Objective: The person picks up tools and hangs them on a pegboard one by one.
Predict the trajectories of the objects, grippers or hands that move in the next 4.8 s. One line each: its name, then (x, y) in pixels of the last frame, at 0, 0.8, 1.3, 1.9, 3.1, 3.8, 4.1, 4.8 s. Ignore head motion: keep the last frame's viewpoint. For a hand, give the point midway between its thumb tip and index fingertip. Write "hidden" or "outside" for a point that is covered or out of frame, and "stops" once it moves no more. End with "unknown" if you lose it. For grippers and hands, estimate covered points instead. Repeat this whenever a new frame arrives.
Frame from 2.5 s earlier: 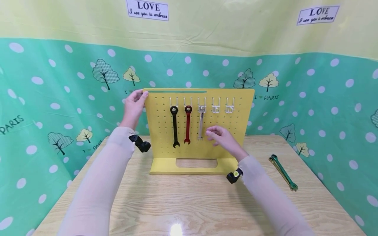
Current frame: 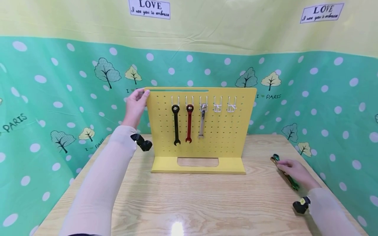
green combination wrench: (286, 172) (286, 171) (287, 171) (287, 171) hidden (276, 154) (268, 150) (244, 138)
right hand: (277, 165) (285, 169) unknown

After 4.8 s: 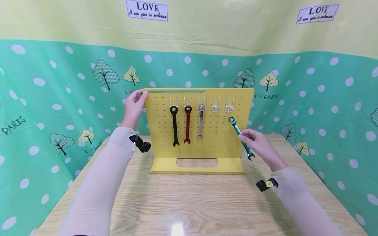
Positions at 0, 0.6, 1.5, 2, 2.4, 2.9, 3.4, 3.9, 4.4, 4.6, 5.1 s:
green combination wrench: (242, 138) (226, 128) (219, 129) (215, 126) (216, 126) (214, 124) stops
right hand: (238, 136) (223, 127) (216, 127) (213, 125) (214, 125) (215, 125) (222, 130) (238, 140) (256, 148) (262, 151) (276, 159)

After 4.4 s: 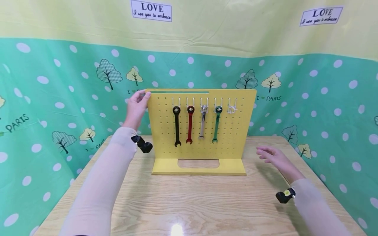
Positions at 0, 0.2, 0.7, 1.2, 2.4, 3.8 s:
right hand: (258, 149) (264, 153) (278, 161) (283, 168) (280, 172) (283, 168)

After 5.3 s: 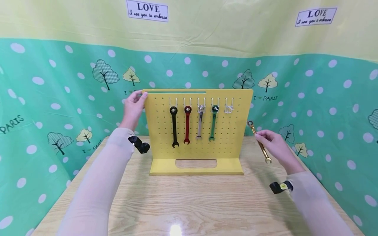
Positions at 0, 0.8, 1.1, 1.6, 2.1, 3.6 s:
gold combination wrench: (259, 142) (245, 131) (241, 130) (236, 129) (229, 126) (229, 124)
right hand: (255, 136) (241, 124) (237, 123) (233, 124) (228, 122) (237, 130)

